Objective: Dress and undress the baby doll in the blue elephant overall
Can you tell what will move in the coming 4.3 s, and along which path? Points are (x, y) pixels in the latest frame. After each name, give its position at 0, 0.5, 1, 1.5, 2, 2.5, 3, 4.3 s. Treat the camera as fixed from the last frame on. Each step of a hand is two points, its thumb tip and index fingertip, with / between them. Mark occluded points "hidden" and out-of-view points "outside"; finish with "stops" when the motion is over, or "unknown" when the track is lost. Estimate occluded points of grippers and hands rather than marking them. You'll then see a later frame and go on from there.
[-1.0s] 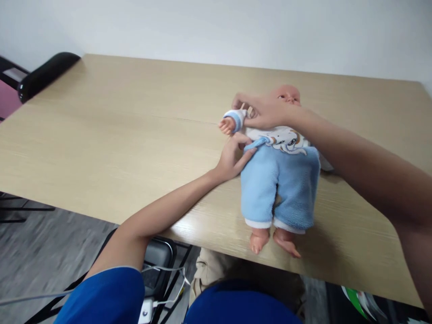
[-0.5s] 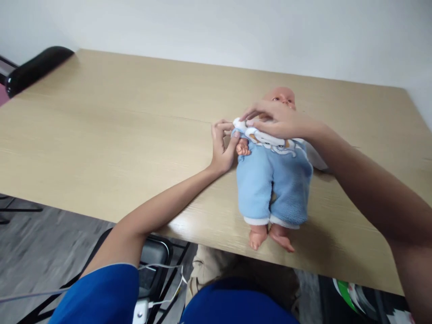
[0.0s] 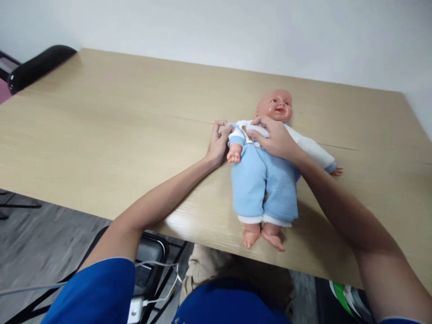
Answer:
left hand: (231, 122)/(228, 127) (236, 123)/(232, 130) (240, 131)/(239, 134) (248, 125)/(247, 126) (255, 122)/(253, 128) (250, 122)/(241, 127) (262, 121)/(261, 121) (318, 147)/(310, 146)
right hand: (244, 135)/(250, 131) (256, 128)/(259, 128) (257, 129)/(261, 129) (261, 123)/(264, 127) (258, 121)/(266, 128) (272, 130)/(283, 140) (304, 160)/(310, 150) (301, 155)/(301, 144)

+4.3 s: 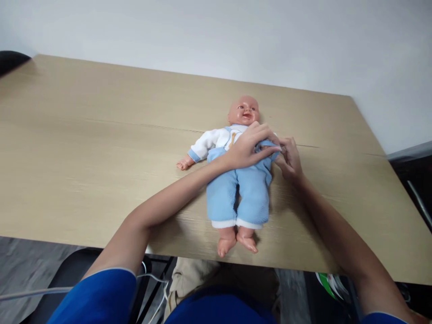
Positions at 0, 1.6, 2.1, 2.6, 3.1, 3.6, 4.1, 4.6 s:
left hand: (280, 148)/(276, 147) (257, 131)/(257, 129) (251, 135)/(257, 129) (258, 131)/(259, 131) (259, 135)/(260, 131) (255, 135)/(261, 131) (271, 157)/(260, 155) (271, 152)/(264, 150)

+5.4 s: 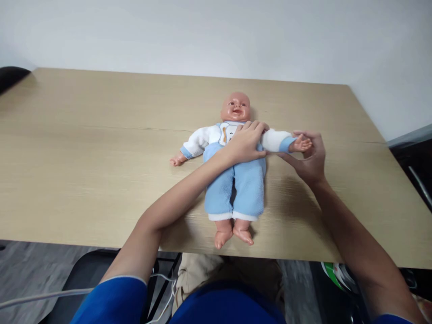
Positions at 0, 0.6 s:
left hand: (264, 151)/(267, 133) (257, 131)/(251, 120)
right hand: (275, 157)/(293, 134) (260, 166)/(258, 157)

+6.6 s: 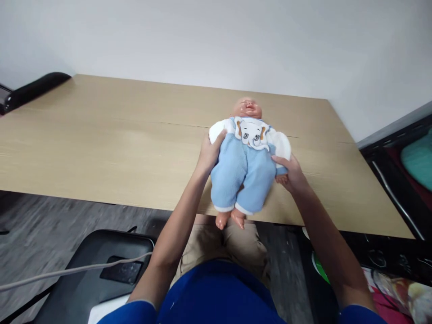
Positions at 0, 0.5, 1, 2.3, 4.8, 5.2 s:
baby doll in white top: (247, 147) (236, 255) (205, 272) (207, 273) (215, 285) (213, 279)
blue elephant overall: (244, 168) (254, 252) (249, 240) (239, 251) (250, 264) (250, 265)
right hand: (268, 156)/(273, 151) (278, 267)/(262, 225) (220, 299)/(206, 275) (233, 272)/(237, 284) (225, 223)/(226, 227) (257, 248)/(256, 249)

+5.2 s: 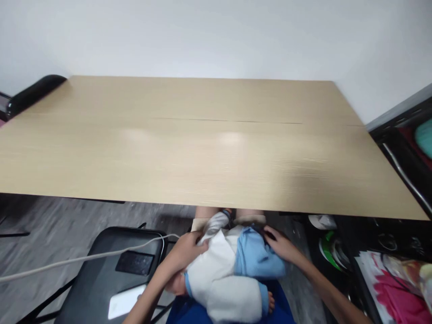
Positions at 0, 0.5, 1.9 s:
left hand: (208, 241)/(209, 241) (210, 239)/(212, 234) (210, 237)/(214, 233)
right hand: (264, 237)/(262, 239) (278, 253)/(281, 259) unknown

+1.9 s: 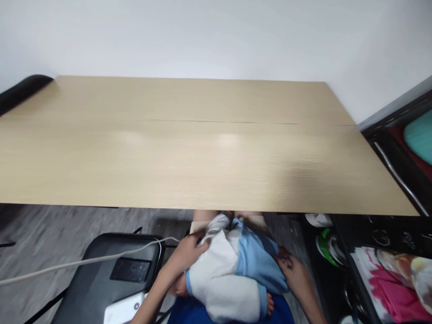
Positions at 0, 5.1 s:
baby doll in white top: (221, 268) (231, 178)

